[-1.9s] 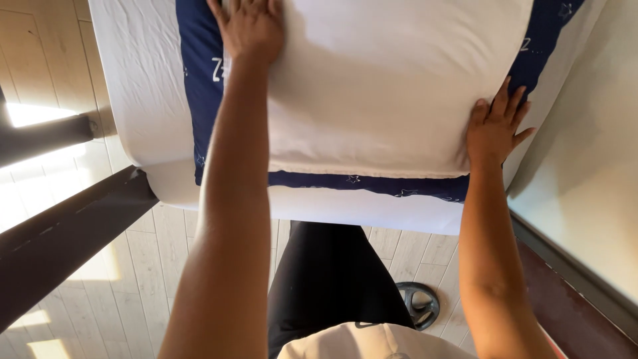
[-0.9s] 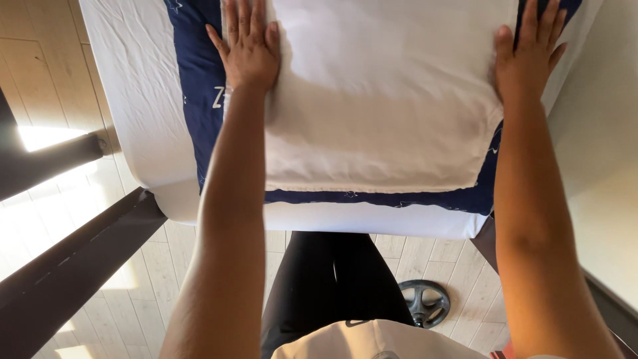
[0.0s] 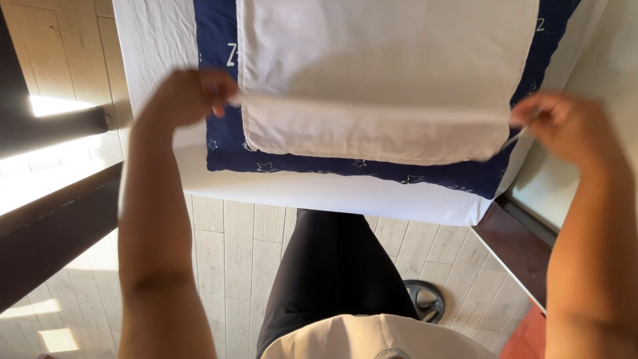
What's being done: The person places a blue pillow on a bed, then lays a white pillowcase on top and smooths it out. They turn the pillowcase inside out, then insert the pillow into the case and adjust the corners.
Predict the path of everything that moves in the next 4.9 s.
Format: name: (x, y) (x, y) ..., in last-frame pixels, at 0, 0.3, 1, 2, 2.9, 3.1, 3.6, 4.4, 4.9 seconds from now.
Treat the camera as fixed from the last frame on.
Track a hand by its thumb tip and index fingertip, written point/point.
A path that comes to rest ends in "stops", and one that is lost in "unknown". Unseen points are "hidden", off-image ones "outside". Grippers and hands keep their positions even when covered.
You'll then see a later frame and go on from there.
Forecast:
white pillowcase: (381, 75) (394, 61) (385, 64) (393, 55) (381, 57) (399, 64) (398, 65) (389, 68) (389, 168)
right hand: (524, 115)/(525, 110) (565, 33)/(559, 30) (440, 96)/(468, 71) (538, 67)/(552, 48) (409, 22)/outside (305, 43)/(305, 3) (495, 25)/outside (473, 139)/(488, 131) (493, 252)/(485, 238)

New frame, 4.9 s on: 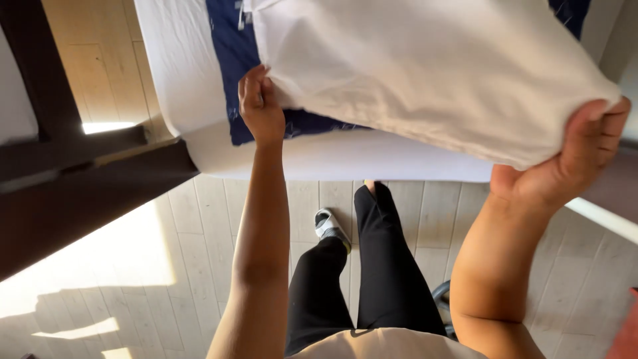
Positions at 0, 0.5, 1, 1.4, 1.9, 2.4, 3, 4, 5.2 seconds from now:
white pillowcase: (424, 65) (402, 256) outside outside outside outside outside outside (429, 342)
left hand: (266, 80)/(267, 70) (251, 226)/(241, 217) outside outside outside outside outside outside (414, 334)/(428, 345)
right hand: (589, 113)/(571, 110) (571, 344)/(557, 291) outside outside outside outside outside outside (473, 318)/(470, 310)

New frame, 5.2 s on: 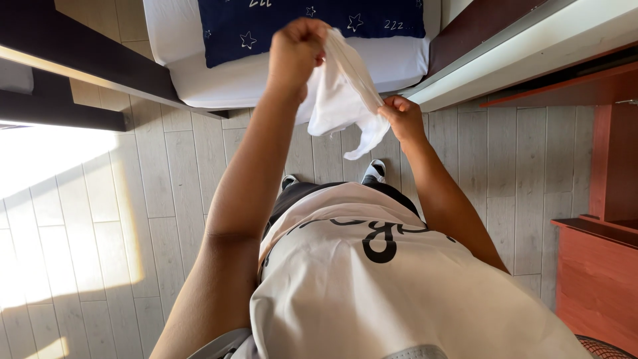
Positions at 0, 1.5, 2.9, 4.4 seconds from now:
white pillowcase: (344, 95) (339, 109) (346, 130) (347, 124)
left hand: (320, 37)/(326, 33) (345, 67)/(348, 68) (327, 107)/(327, 99) (344, 110)/(341, 91)
right hand: (380, 110)/(379, 110) (361, 108)/(360, 110) (361, 127)/(374, 102) (361, 117)/(367, 100)

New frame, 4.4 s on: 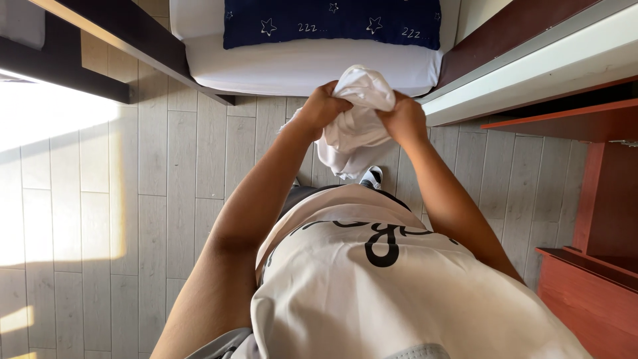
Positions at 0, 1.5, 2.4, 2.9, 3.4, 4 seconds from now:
left hand: (355, 104)/(354, 86) (331, 103)/(325, 90) (355, 117)/(353, 91) (355, 114)/(353, 90) (353, 103)/(346, 82) (356, 91)/(359, 79)
right hand: (370, 115)/(378, 100) (360, 117)/(357, 102) (368, 108)/(372, 89) (364, 108)/(369, 94) (360, 111)/(365, 92) (369, 107)/(356, 99)

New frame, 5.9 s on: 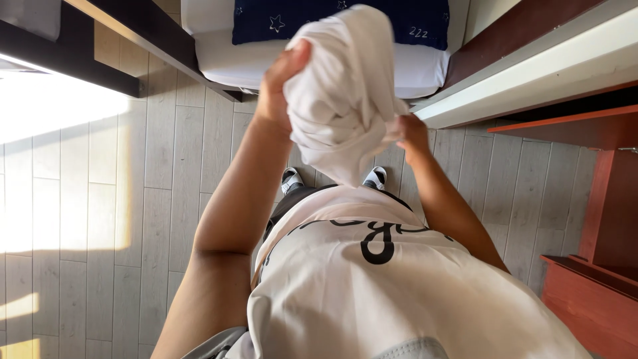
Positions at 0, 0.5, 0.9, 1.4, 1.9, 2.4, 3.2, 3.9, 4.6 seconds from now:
white pillowcase: (344, 95) (363, 125) (366, 122) (356, 109) (349, 129) (358, 114) (347, 124) (352, 129) (357, 127)
left hand: (300, 46)/(343, 42) (347, 144)/(337, 86) (366, 85)/(359, 84) (360, 105)/(359, 87) (345, 108)/(343, 89) (349, 117)/(342, 89) (347, 105)/(340, 92) (354, 115)/(355, 97) (364, 126)/(353, 98)
right hand: (397, 118)/(395, 115) (391, 99)/(384, 85) (395, 90)/(398, 89) (372, 106)/(376, 96) (374, 103)/(368, 91) (374, 105)/(371, 91) (362, 117)/(363, 94) (364, 131)/(370, 102) (368, 113)/(372, 99)

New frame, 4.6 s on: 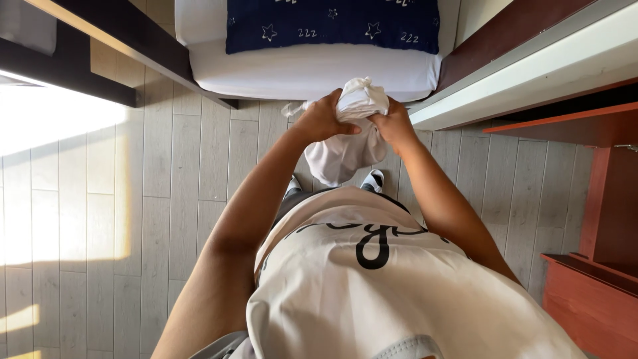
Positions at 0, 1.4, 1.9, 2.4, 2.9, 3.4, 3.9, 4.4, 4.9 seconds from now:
white pillowcase: (351, 130) (350, 129) (349, 124) (381, 103) (342, 132) (342, 143) (357, 130) (349, 136) (352, 135)
left hand: (357, 129)/(347, 101) (341, 121)/(355, 95) (339, 114)/(336, 66) (357, 111)/(343, 99) (350, 124)/(365, 85) (352, 144)/(369, 103) (349, 115)/(359, 100) (349, 128)/(357, 108) (349, 133)/(362, 105)
right hand: (362, 114)/(366, 101) (361, 124)/(360, 110) (370, 113)/(361, 100) (334, 152)/(342, 124) (363, 123)/(362, 102) (347, 153)/(351, 73) (369, 112)/(363, 91) (368, 129)/(366, 105) (366, 133)/(361, 108)

